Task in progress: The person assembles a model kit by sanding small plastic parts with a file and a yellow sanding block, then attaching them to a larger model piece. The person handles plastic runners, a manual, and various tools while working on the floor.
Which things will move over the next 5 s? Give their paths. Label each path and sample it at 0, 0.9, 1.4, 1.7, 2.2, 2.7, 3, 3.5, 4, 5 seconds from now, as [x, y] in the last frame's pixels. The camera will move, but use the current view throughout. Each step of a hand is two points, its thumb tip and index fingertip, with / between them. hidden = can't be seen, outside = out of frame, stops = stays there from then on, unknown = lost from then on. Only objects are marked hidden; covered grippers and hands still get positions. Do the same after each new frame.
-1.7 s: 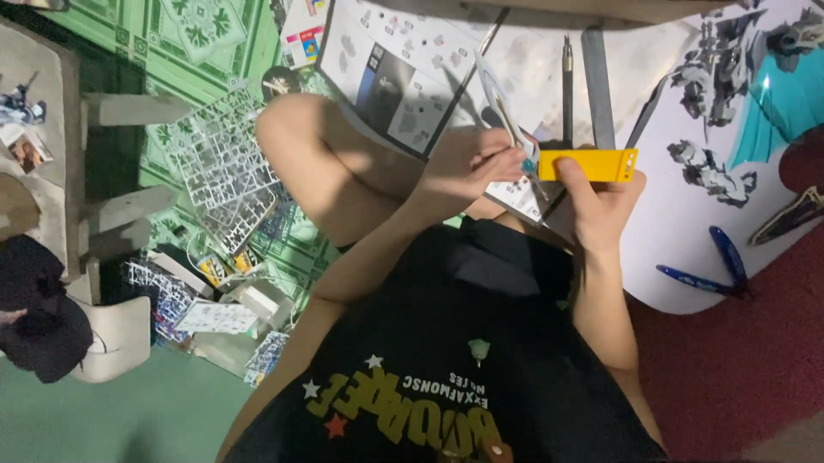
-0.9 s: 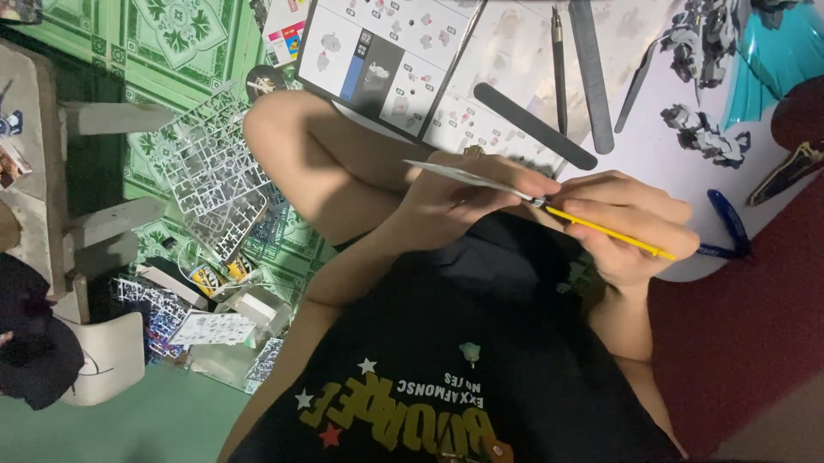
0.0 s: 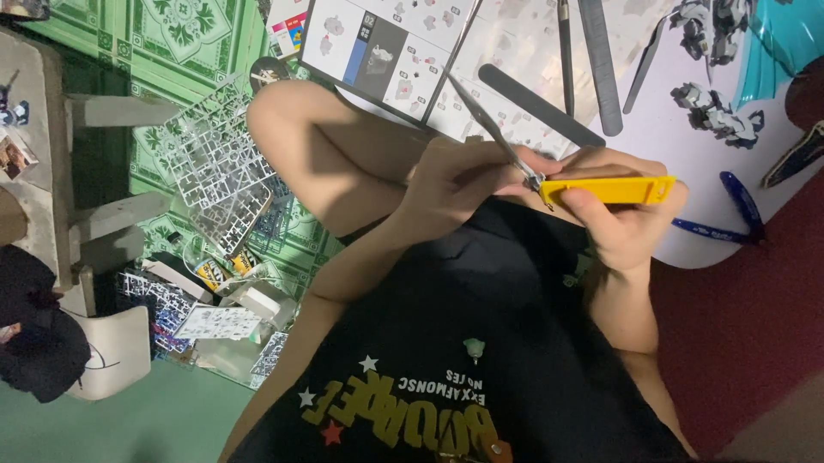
yellow flat plastic tool: [605, 192] [594, 166] [570, 196] [560, 211] [546, 234] [543, 239] [549, 237] [557, 223] [568, 235] [643, 191]
white model sword with teal gem: [502, 139] [512, 100] [485, 123] [480, 126] [476, 159] [479, 179] [484, 184] [493, 181] [483, 183] [472, 152]
left hand: [521, 182]/[545, 164] [513, 146]/[534, 128] [517, 153]/[539, 127] [509, 160]/[538, 135] [514, 177]/[539, 140] [512, 190]/[544, 145] [516, 192]/[543, 143] [517, 185]/[539, 140] [515, 185]/[534, 135] [506, 176]/[523, 135]
right hand: [561, 191]/[565, 176] [555, 155]/[562, 148] [531, 176]/[542, 160] [539, 232]/[537, 174] [525, 191]/[532, 187] [524, 188]/[536, 185] [524, 192]/[535, 187] [525, 186]/[531, 181] [532, 212]/[543, 193] [606, 186]/[619, 172]

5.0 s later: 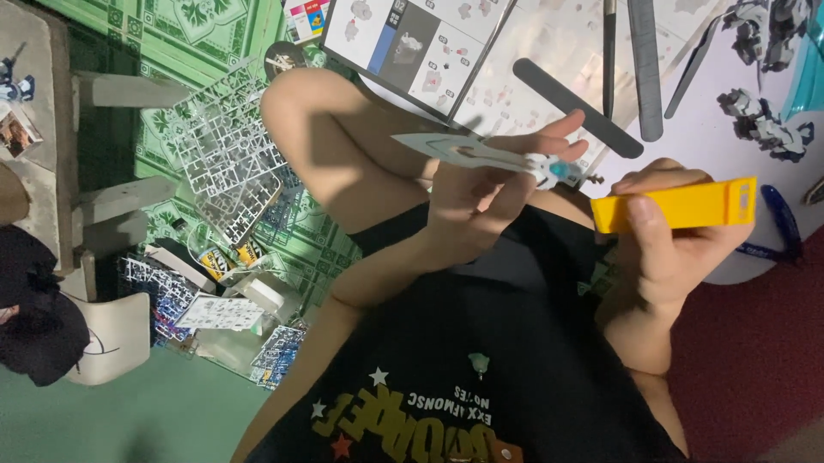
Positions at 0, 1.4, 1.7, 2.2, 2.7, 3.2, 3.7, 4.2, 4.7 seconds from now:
yellow flat plastic tool: [673, 207] [635, 214] [637, 228] [650, 218] [656, 217] [623, 237] [727, 264] [654, 244] [638, 232]
white model sword with teal gem: [502, 158] [512, 167] [515, 171] [532, 168] [525, 159] [496, 183] [497, 192] [498, 194] [512, 197]
left hand: [536, 186]/[558, 144] [545, 200]/[565, 163] [544, 206]/[567, 182] [549, 209]/[564, 169] [550, 193]/[571, 186] [534, 217]/[551, 183] [520, 217]/[535, 185] [531, 218]/[530, 183] [542, 221]/[544, 182]
right hand: [634, 199]/[648, 185] [589, 209]/[600, 190] [584, 220]/[600, 200] [600, 210]/[606, 192] [608, 206]/[597, 184] [555, 221]/[561, 200] [715, 250]/[666, 207] [636, 227]/[656, 214] [620, 214]/[620, 200]

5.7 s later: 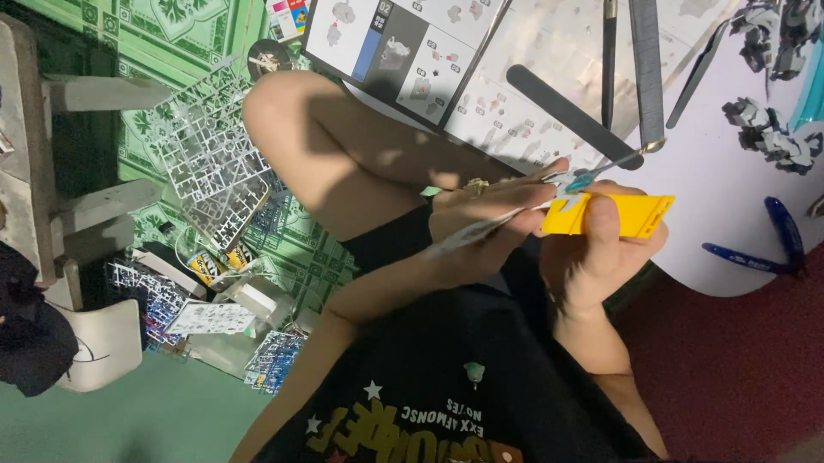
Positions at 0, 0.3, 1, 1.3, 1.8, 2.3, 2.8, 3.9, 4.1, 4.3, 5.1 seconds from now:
yellow flat plastic tool: [608, 215] [602, 206] [602, 213] [596, 206] [612, 202] [619, 187] [591, 179] [569, 192] [564, 190] [554, 186] [635, 153]
white model sword with teal gem: [521, 212] [525, 205] [535, 203] [539, 202] [539, 200] [565, 174] [564, 157] [556, 171] [553, 172] [548, 161] [550, 172]
left hand: [543, 214]/[552, 184] [537, 208]/[547, 172] [536, 214]/[538, 174] [541, 219]/[548, 164] [473, 309]/[552, 164] [526, 213]/[561, 156] [543, 213]/[565, 159] [558, 225]/[557, 163] [555, 221]/[556, 157] [550, 215]/[547, 154] [540, 212]/[540, 166]
right hand: [601, 199]/[592, 194] [601, 195]/[592, 199] [601, 204]/[588, 200] [595, 196]/[590, 179] [633, 201]/[615, 167] [653, 194]/[630, 148] [602, 194]/[578, 184] [584, 174]/[548, 190] [584, 177]/[542, 193] [565, 188]/[527, 187] [569, 157]/[586, 151]

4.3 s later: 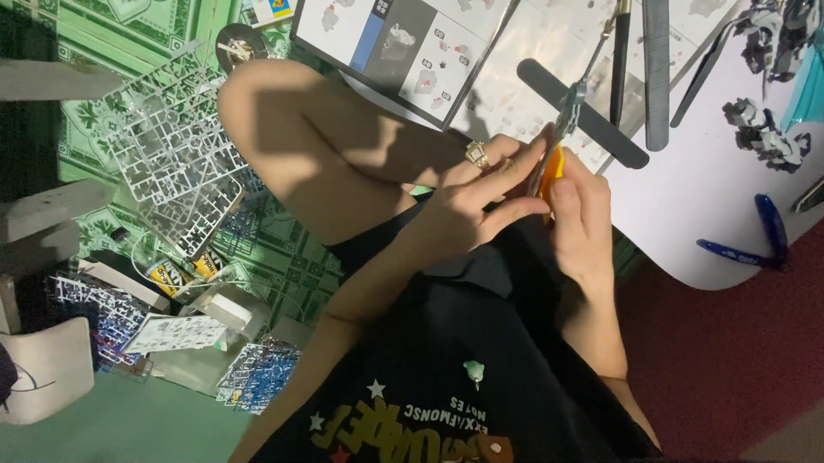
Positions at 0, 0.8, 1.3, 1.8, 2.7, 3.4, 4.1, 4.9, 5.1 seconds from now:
yellow flat plastic tool: [554, 175] [638, 141] [594, 180] [604, 159] [582, 193] [662, 159] [617, 176] [581, 186] [592, 182]
white model sword with teal gem: [552, 148] [554, 159] [552, 160] [545, 144] [588, 105] [624, 113] [641, 122] [641, 134] [635, 136]
left hand: [552, 203]/[553, 140] [542, 200]/[546, 153] [553, 167]/[551, 146] [537, 153]/[549, 130] [543, 158]/[533, 137] [540, 171]/[536, 143] [535, 164]/[549, 168] [534, 201]/[542, 169] [538, 199]/[550, 164]
right hand: [567, 176]/[523, 176] [574, 144]/[589, 139] [534, 171]/[547, 143] [540, 169]/[567, 102] [555, 199]/[590, 144] [623, 174]/[624, 124] [565, 171]/[572, 125] [558, 190]/[582, 136] [551, 174]/[579, 127]

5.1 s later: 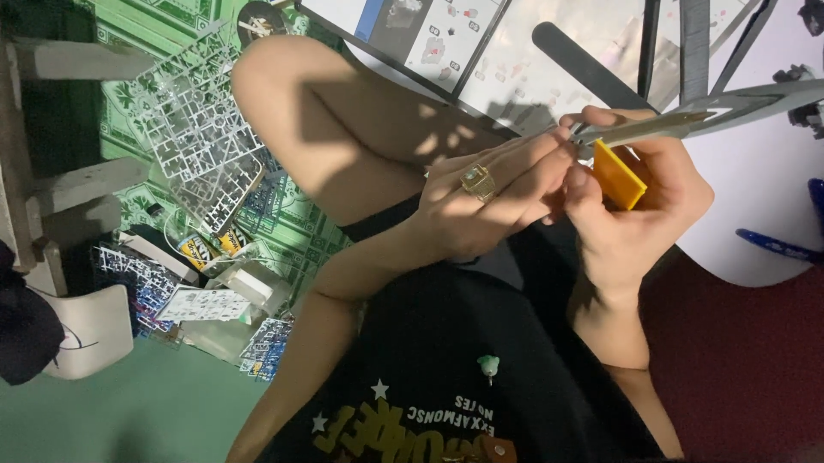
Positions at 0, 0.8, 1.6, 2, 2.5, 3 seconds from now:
yellow flat plastic tool: [618, 175] [653, 164] [688, 113] [704, 123] [705, 254] [677, 307]
white model sword with teal gem: [669, 122] [669, 110] [668, 74] [663, 81] [683, 215] [651, 306]
left hand: [558, 192]/[569, 155] [561, 133]/[552, 129] [521, 41]/[519, 24] [549, 126]/[560, 95] [524, 248]/[539, 247] [536, 311]/[542, 306]
right hand: [572, 165]/[604, 112] [589, 146]/[597, 110] [634, 96]/[637, 84] [634, 96]/[634, 79] [657, 211]/[633, 180] [609, 260]/[600, 236]

